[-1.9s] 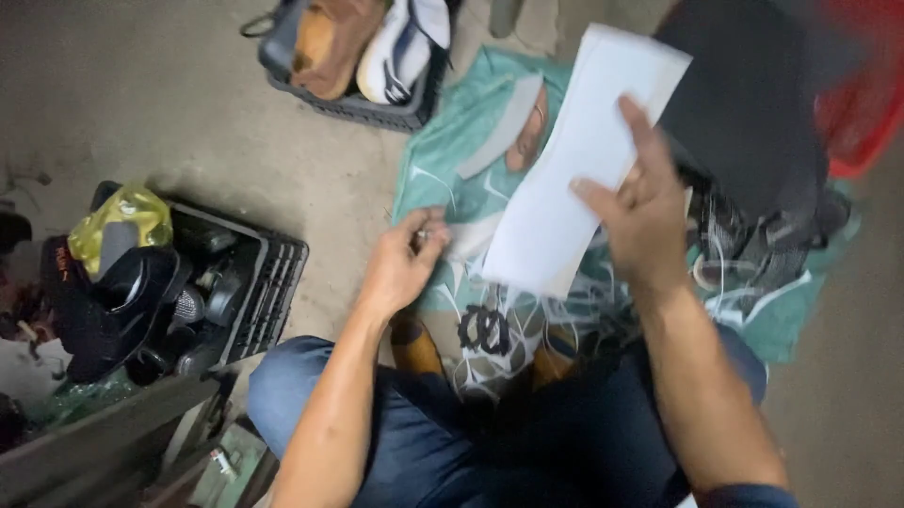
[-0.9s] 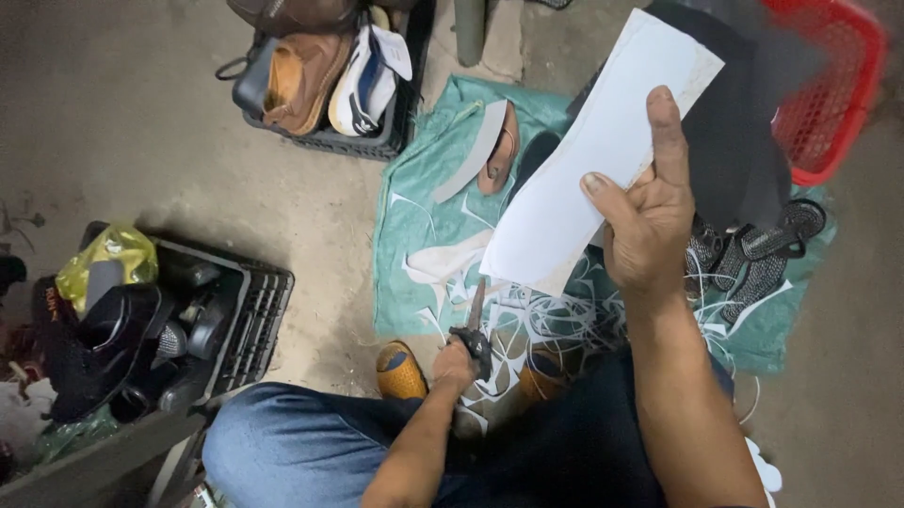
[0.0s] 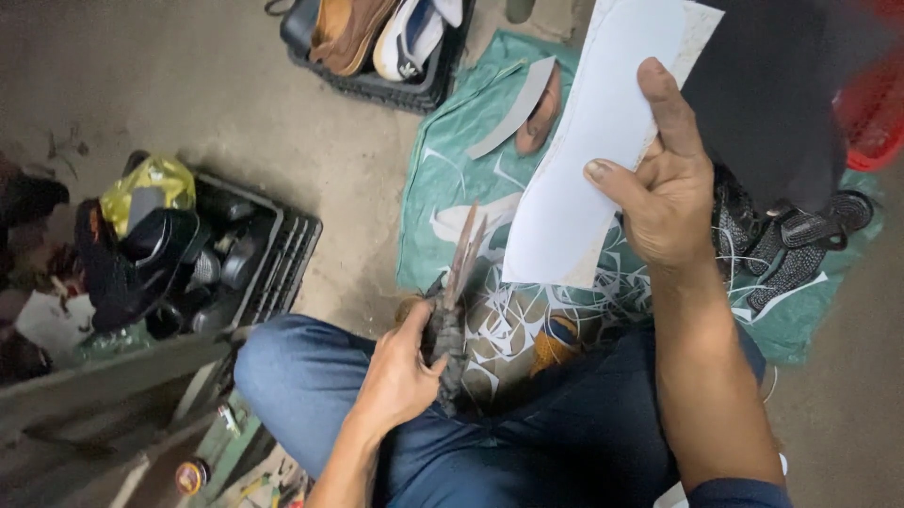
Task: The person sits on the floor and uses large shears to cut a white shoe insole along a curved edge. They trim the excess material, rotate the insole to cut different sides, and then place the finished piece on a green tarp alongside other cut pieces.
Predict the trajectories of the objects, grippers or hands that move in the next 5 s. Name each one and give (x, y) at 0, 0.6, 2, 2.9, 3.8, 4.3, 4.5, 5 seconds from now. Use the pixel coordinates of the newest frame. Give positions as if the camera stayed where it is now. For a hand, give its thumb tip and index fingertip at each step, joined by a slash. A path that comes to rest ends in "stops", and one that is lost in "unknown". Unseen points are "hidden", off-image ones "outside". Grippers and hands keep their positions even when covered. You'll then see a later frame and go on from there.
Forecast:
large shears with cloth-wrapped handles: (452, 303) (469, 283) (460, 272) (469, 267) (460, 269) (453, 264) (456, 262) (469, 268)
white insole sheet: (605, 141) (566, 165) (543, 168) (555, 152) (524, 180) (516, 176) (525, 174) (534, 168)
left hand: (444, 357)/(438, 316) (453, 347)/(450, 296) (451, 334)/(432, 280) (458, 330)/(441, 302) (461, 325)/(429, 262) (449, 313)/(423, 251) (448, 309)/(430, 257) (468, 330)/(446, 302)
right hand: (591, 166)/(650, 75) (557, 194)/(594, 107) (533, 204)/(565, 123) (541, 193)/(597, 124) (516, 221)/(537, 140) (510, 223)/(530, 144) (516, 219)/(545, 146) (522, 213)/(560, 143)

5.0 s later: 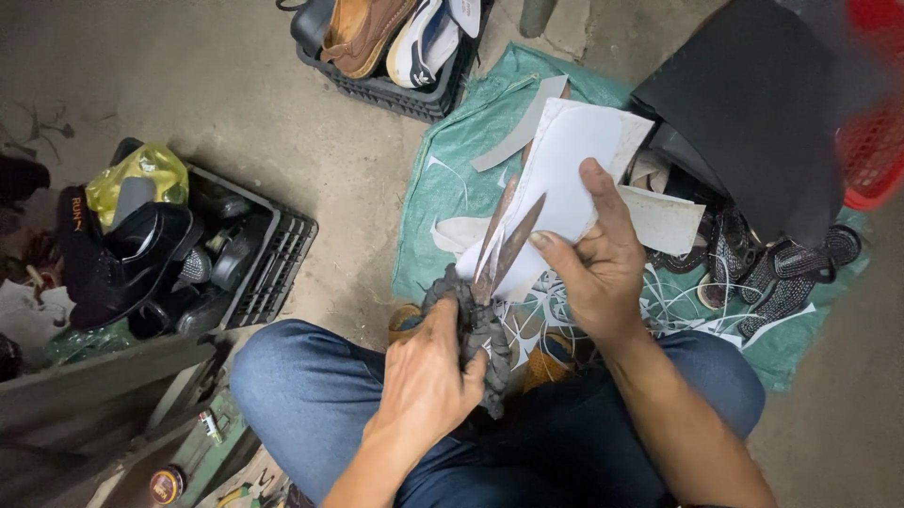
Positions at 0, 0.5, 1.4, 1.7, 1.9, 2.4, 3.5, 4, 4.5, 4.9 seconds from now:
large shears with cloth-wrapped handles: (482, 289) (474, 288) (479, 286) (477, 280) (478, 280) (472, 276) (435, 285) (416, 295) (411, 302) (409, 298)
white insole sheet: (558, 195) (540, 202) (553, 211) (545, 211) (545, 212) (535, 215) (507, 240) (504, 251) (504, 262) (501, 265)
left hand: (476, 353)/(456, 323) (464, 340)/(448, 284) (474, 339)/(464, 292) (477, 339)/(456, 279) (477, 336)/(458, 285) (468, 330)/(451, 281) (421, 347)/(407, 293) (404, 359)/(393, 312) (384, 371)/(383, 300) (389, 367)/(382, 292)
right hand: (541, 238)/(587, 172) (524, 254)/(562, 179) (526, 256)/(575, 198) (518, 262)/(564, 207) (519, 262)/(564, 207) (511, 267)/(550, 216) (516, 287)/(519, 238) (520, 297)/(510, 260) (520, 308)/(508, 266) (514, 307)/(502, 271)

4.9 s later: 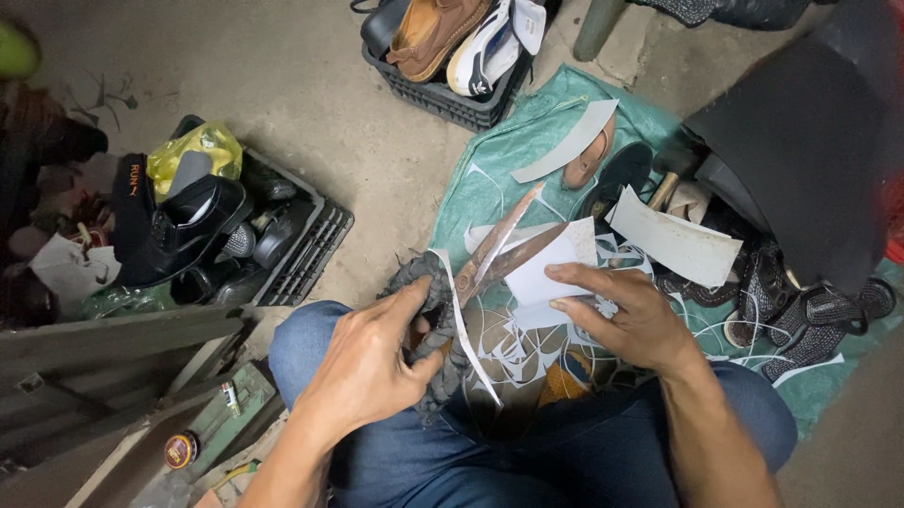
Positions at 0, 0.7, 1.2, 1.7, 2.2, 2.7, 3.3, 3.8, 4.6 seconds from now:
large shears with cloth-wrapped handles: (459, 289) (454, 288) (433, 302) (432, 243) (457, 245) (377, 193) (506, 217) (558, 277) (544, 269)
white insole sheet: (551, 268) (544, 274) (531, 284) (507, 295) (528, 317) (545, 189) (727, 261) (762, 258) (745, 265)
left hand: (433, 353)/(434, 280) (419, 352)/(422, 276) (381, 353)/(393, 293) (422, 330)/(437, 278) (467, 292)/(455, 276) (448, 213)/(429, 208) (557, 258)/(540, 234) (542, 341)/(535, 280) (537, 327)/(528, 263)
right hand: (558, 310)/(553, 273) (556, 312)/(546, 277) (552, 315)/(532, 287) (536, 323)/(509, 297) (534, 320)/(526, 273) (567, 274)/(562, 260) (626, 220)/(618, 195) (660, 227)/(638, 203) (632, 247)/(619, 245)

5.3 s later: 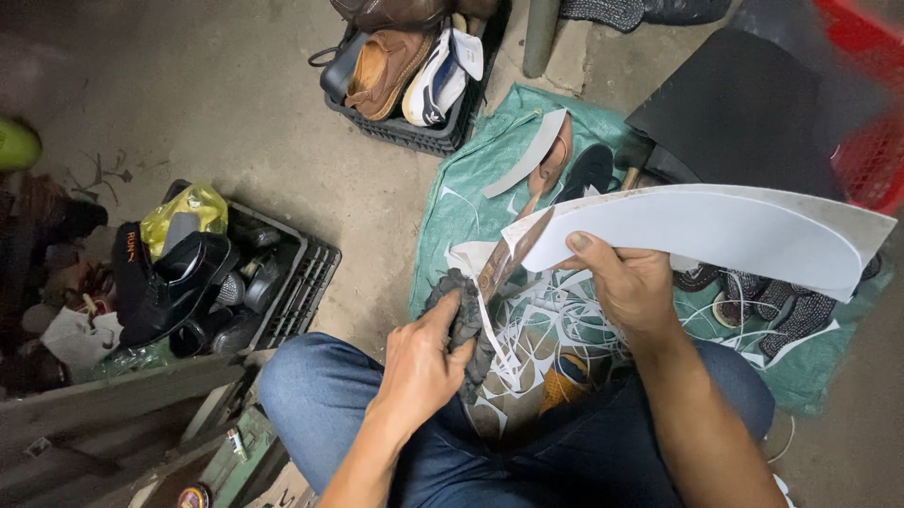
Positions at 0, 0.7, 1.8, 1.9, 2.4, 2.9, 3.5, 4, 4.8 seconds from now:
large shears with cloth-wrapped handles: (484, 286) (483, 304) (476, 297) (477, 297) (455, 304) (431, 255) (413, 248) (426, 252) (466, 291)
white insole sheet: (692, 233) (662, 232) (633, 224) (633, 224) (674, 192) (587, 227) (543, 191) (570, 190) (632, 159)
left hand: (464, 344)/(457, 291) (464, 366)/(453, 304) (458, 355)/(451, 299) (457, 354)/(450, 297) (448, 353)/(452, 312) (485, 283)/(457, 268) (472, 268)/(451, 258) (487, 276)/(466, 264) (464, 345)/(446, 300)
right hand: (572, 239)/(571, 222) (552, 265)/(553, 285) (539, 275)/(529, 282) (540, 275)/(532, 284) (569, 228)/(563, 217) (516, 271)/(515, 280) (539, 245)/(614, 189) (547, 254)/(574, 192) (604, 210)/(673, 140)

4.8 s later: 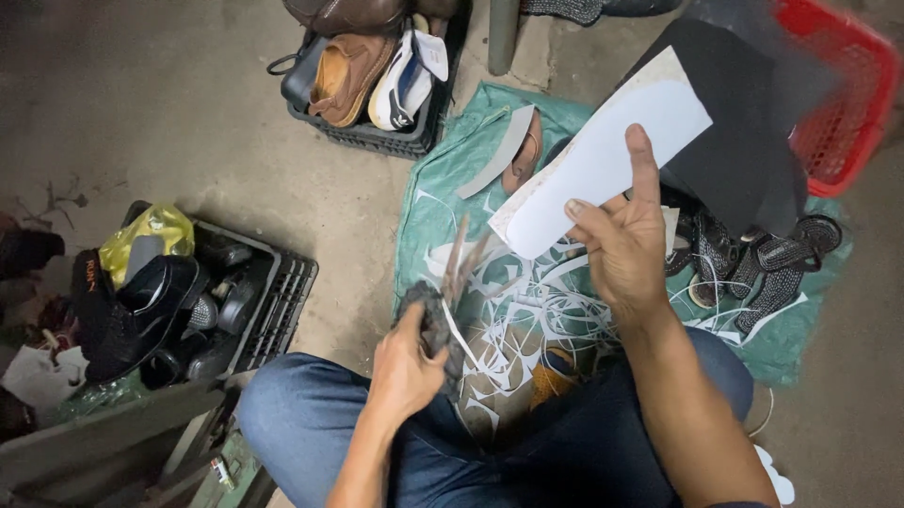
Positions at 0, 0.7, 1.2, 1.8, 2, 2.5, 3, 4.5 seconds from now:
large shears with cloth-wrapped handles: (446, 296) (468, 294) (474, 286) (479, 290) (477, 287) (467, 284) (465, 297) (462, 292)
white insole sheet: (600, 152) (602, 148) (614, 144) (628, 148) (586, 164) (547, 173) (554, 173) (549, 180)
left hand: (448, 351)/(426, 306) (460, 350)/(442, 302) (470, 346)/(447, 289) (480, 349)/(456, 297) (478, 344)/(452, 293) (473, 341)/(449, 290) (464, 359)/(448, 313) (456, 347)/(447, 307)
right hand: (577, 205)/(638, 131) (567, 207)/(630, 129) (571, 214)/(640, 141) (572, 210)/(651, 141) (560, 224)/(609, 151) (524, 241)/(558, 155) (534, 239)/(573, 149) (512, 252)/(552, 172)

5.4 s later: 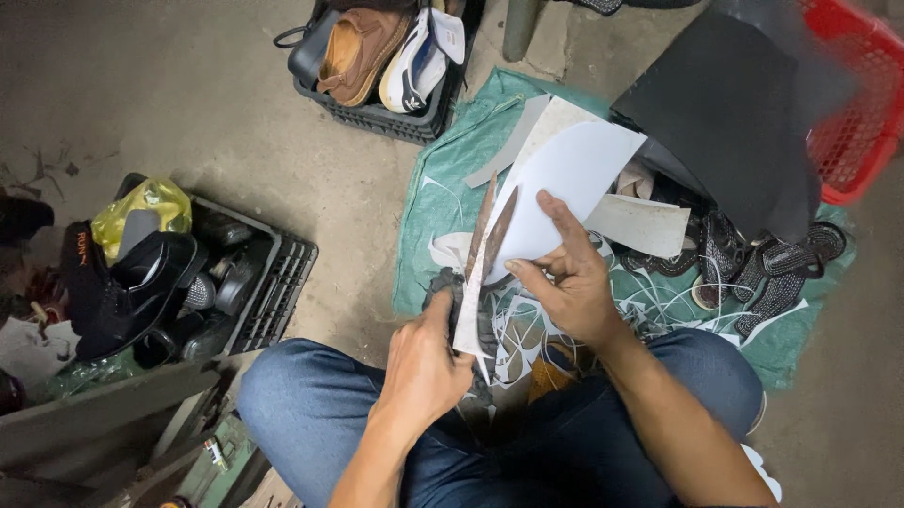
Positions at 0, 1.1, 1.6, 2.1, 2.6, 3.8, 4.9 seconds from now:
large shears with cloth-wrapped handles: (472, 282) (455, 288) (449, 289) (443, 287) (440, 284) (428, 288) (392, 256)
white insole sheet: (554, 190) (530, 208) (519, 218) (502, 228) (497, 234) (483, 241) (467, 261)
left hand: (457, 349)/(454, 299) (456, 351)/(443, 306) (436, 347)/(439, 308) (430, 347)/(427, 301) (428, 344)/(424, 293) (457, 311)/(433, 309) (455, 277)/(429, 272)
right hand: (515, 270)/(552, 198) (505, 283)/(515, 224) (503, 290)/(505, 236) (495, 303)/(489, 249) (493, 308)/(484, 253) (486, 308)/(472, 251) (487, 305)/(483, 232)

